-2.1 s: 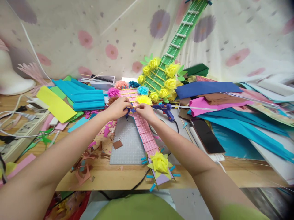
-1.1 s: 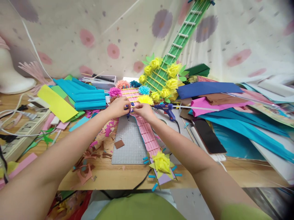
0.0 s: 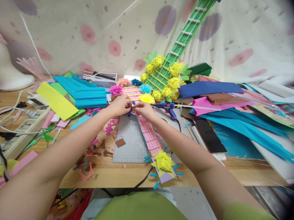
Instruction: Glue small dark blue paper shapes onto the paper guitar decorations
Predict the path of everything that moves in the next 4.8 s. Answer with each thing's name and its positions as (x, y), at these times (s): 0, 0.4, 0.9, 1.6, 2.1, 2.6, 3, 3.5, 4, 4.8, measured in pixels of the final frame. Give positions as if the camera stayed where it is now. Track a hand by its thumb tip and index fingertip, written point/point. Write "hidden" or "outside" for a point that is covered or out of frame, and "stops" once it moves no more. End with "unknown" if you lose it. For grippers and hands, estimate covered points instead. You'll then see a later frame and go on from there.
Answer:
left hand: (130, 108)/(131, 108) (130, 108)/(130, 108) (127, 110)/(130, 105) (123, 104)/(125, 103) (126, 100)/(128, 99) (130, 97)/(128, 98) (135, 109)/(135, 104) (134, 111)/(136, 104) (133, 112)/(135, 103) (130, 111)/(135, 101)
right hand: (132, 110)/(133, 108) (136, 110)/(134, 107) (134, 111)/(134, 107) (134, 112)/(132, 107) (149, 105)/(151, 102) (165, 111)/(161, 112) (164, 112)/(160, 113) (163, 113)/(160, 114) (162, 113)/(159, 112) (135, 112)/(133, 102)

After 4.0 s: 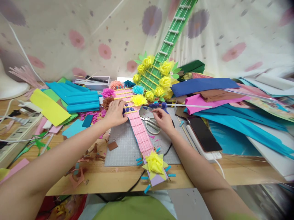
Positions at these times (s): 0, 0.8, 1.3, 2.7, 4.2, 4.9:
left hand: (125, 114)/(127, 105) (122, 114)/(126, 104) (121, 111)/(124, 102) (121, 110)/(124, 102) (121, 106)/(121, 106) (122, 106)/(121, 99)
right hand: (154, 114)/(152, 113) (127, 115)/(124, 105) (126, 114)/(124, 103) (161, 113)/(162, 115) (158, 110)/(162, 110) (158, 112)/(162, 110)

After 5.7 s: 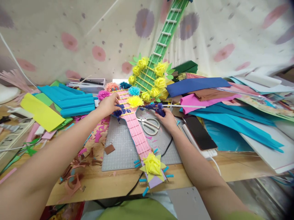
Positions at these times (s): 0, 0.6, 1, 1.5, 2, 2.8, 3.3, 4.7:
blue hot glue gun: (157, 108) (157, 107) (157, 108) (157, 108) (151, 104) (135, 106) (133, 108) (163, 108)
small dark blue paper shape: hidden hidden hidden (115, 99) (116, 107) stops
left hand: (121, 110)/(119, 101) (117, 106)/(119, 100) (118, 106)/(117, 99) (115, 103)/(114, 94) (116, 109)/(110, 104) (113, 111)/(106, 108) stops
right hand: (154, 114)/(159, 111) (155, 113)/(158, 111) (154, 113)/(158, 112) (156, 113)/(158, 111) (149, 112)/(151, 111) (133, 111)/(134, 107) (132, 113)/(132, 108) (159, 113)/(161, 110)

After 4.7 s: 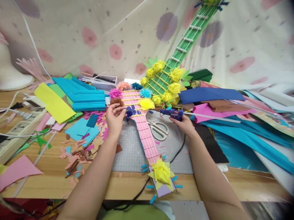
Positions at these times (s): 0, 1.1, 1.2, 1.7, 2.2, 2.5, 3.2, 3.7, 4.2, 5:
blue hot glue gun: (174, 114) (168, 113) stops
small dark blue paper shape: (127, 108) (128, 108) (128, 107) (133, 108) (133, 111) stops
left hand: (126, 109)/(119, 106) (127, 109)/(119, 110) (127, 109)/(119, 110) (126, 119)/(123, 102) (128, 113)/(133, 99) (127, 113)/(130, 101) (126, 114)/(128, 103) (127, 118)/(131, 103) stops
right hand: (170, 118)/(171, 115) (128, 110)/(132, 109) (126, 109)/(129, 108) (133, 111)/(137, 109) (132, 120)/(136, 111) (129, 120)/(133, 112) (129, 119)/(130, 116) (132, 117)/(132, 116) (133, 115)/(134, 114) (133, 115)/(137, 110)

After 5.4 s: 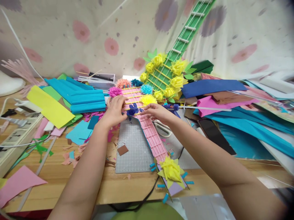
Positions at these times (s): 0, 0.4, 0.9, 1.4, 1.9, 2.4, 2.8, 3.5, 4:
blue hot glue gun: (172, 108) (172, 108) (172, 108) (172, 108) (171, 108) (171, 109) (172, 108) (165, 111) (166, 111)
small dark blue paper shape: hidden hidden hidden hidden hidden (142, 100) (137, 105) stops
left hand: (124, 112)/(128, 100) (134, 117)/(133, 99) (134, 112)/(136, 100) (134, 103)/(132, 102) (135, 108)/(134, 108) (143, 103)/(141, 99) (144, 115)/(140, 104) stops
right hand: (143, 113)/(146, 110) (159, 117)/(160, 116) (173, 120)/(174, 123) (175, 112)/(182, 112) (169, 112)/(172, 110) (168, 112)/(169, 110) (167, 113)/(167, 116) (160, 116)/(161, 117) (160, 116)/(159, 115)

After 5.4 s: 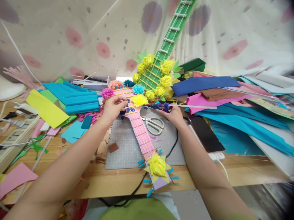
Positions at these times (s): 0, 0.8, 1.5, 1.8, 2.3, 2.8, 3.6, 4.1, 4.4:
small dark blue paper shape: (128, 101) (125, 102) (130, 105) (126, 105) (125, 106) stops
left hand: (129, 102)/(126, 101) (124, 103)/(123, 102) (124, 110)/(124, 100) (122, 109)/(122, 100) stops
right hand: (159, 111)/(165, 109) (125, 104)/(134, 99) (131, 115)/(132, 105) (127, 114)/(129, 104) unknown

